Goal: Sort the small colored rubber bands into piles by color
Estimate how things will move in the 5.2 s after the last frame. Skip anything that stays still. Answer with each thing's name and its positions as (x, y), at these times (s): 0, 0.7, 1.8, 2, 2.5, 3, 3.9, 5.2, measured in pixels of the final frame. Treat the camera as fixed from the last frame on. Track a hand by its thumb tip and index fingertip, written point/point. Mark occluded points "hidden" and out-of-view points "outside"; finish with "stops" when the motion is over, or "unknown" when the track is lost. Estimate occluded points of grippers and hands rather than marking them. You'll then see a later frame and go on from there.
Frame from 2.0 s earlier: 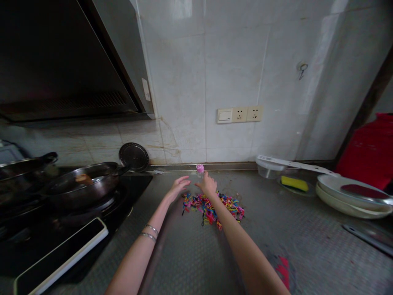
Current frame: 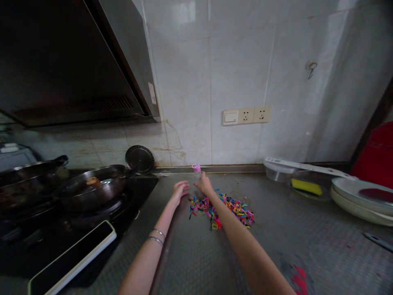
small clear bottle with pink cap: (198, 172) (212, 169) (213, 174) stops
left hand: (187, 185)/(187, 182) (187, 186)/(188, 183) (203, 192)/(205, 190) (215, 210)/(219, 208) (211, 210)/(217, 210) (205, 212)/(207, 213) (207, 227)/(209, 228) (189, 212)/(192, 210)
right hand: (196, 184)/(201, 174) (209, 181)/(214, 173) (230, 200)/(229, 196) (230, 208)/(230, 202) (225, 202)/(220, 192) (238, 206)/(231, 199) (233, 221)/(228, 223) (217, 236)/(216, 234)

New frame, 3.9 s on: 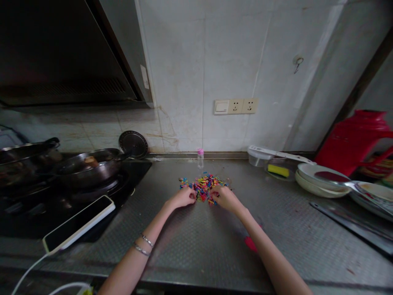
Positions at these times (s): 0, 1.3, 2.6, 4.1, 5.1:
left hand: (193, 200)/(195, 201) (178, 189)/(181, 188) (194, 200)/(195, 202) (182, 198)/(183, 200) (183, 187)/(182, 190)
right hand: (214, 195)/(210, 197) (200, 206)/(200, 205) (216, 206)/(211, 201) (215, 201)/(210, 199) (216, 189)/(214, 191)

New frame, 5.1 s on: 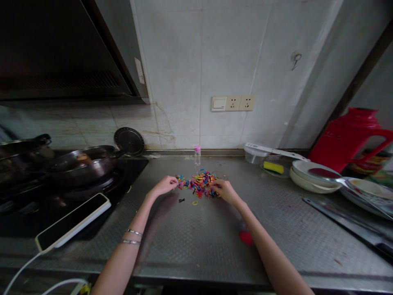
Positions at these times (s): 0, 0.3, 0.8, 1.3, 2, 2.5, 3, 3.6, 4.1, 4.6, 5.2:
black rubber band: hidden hidden hidden hidden hidden hidden (199, 191) (180, 198) stops
left hand: (179, 184)/(179, 187) (181, 184)/(180, 187) (179, 186)/(180, 188) (180, 186)/(182, 188) (182, 187)/(183, 189) (186, 187)/(187, 188) (198, 193)/(199, 192) (179, 196)/(179, 198) (179, 195)/(178, 198) (182, 186)/(181, 190) (182, 183)/(182, 187)
right hand: (212, 186)/(210, 188) (213, 185)/(211, 185) (210, 201)/(206, 203) (212, 194)/(209, 195) (210, 194)/(207, 193) (210, 188)/(208, 189) (203, 192)/(201, 193) (211, 194)/(206, 193) (209, 194)/(202, 189) (221, 196)/(213, 195) (234, 190)/(229, 188)

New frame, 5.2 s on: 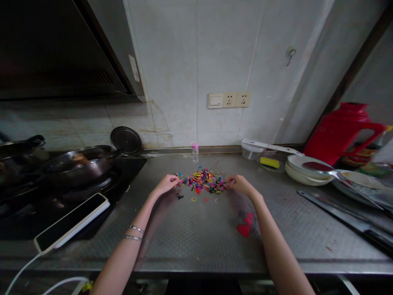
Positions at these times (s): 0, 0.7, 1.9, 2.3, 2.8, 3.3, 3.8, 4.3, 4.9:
left hand: (180, 180)/(181, 184) (183, 181)/(183, 185) (195, 192)/(200, 191) (192, 188)/(194, 188) (190, 184)/(192, 186) (204, 197)/(206, 199) (199, 189)/(200, 190) (190, 184)/(192, 186) (194, 193)/(193, 192)
right hand: (231, 186)/(227, 184) (231, 185)/(224, 183) (212, 196)/(206, 196) (213, 191)/(208, 192) (213, 190)/(207, 192) unknown

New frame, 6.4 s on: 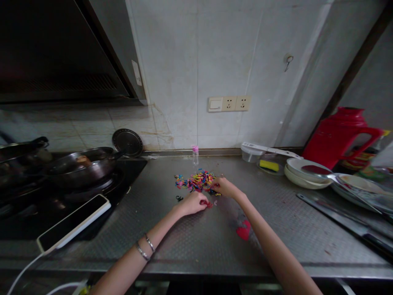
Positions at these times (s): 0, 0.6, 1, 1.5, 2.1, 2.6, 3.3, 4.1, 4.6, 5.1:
left hand: (206, 206)/(209, 206) (194, 185)/(196, 185) (193, 187)/(195, 189) (194, 192)/(194, 194) (195, 195)/(194, 196) (195, 192)/(196, 194) (194, 191)/(195, 193) (201, 202)/(202, 202) (178, 186)/(178, 189) (177, 187)/(177, 190)
right hand: (215, 188)/(211, 189) (213, 187)/(210, 189) (212, 186)/(211, 188) (214, 190)/(213, 193) (215, 195)/(212, 199) (216, 187)/(212, 188) (208, 190)/(203, 188) (225, 196)/(220, 193) (223, 194)/(219, 195) (217, 191)/(215, 192)

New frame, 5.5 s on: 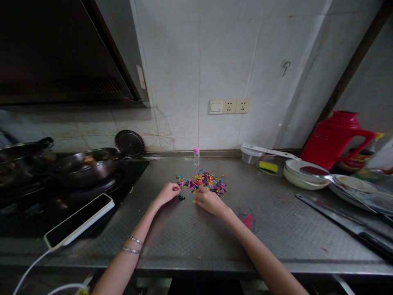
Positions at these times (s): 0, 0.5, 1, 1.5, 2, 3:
left hand: (181, 190)/(181, 192) (179, 188)/(180, 187) (178, 188)/(181, 188) (179, 187)/(181, 187) (182, 184)/(182, 185) (207, 201)/(206, 201)
right hand: (199, 201)/(197, 200) (205, 193)/(202, 191) (212, 187)/(209, 186) (213, 187)/(210, 186) (215, 187)/(211, 186) (224, 190)/(219, 189)

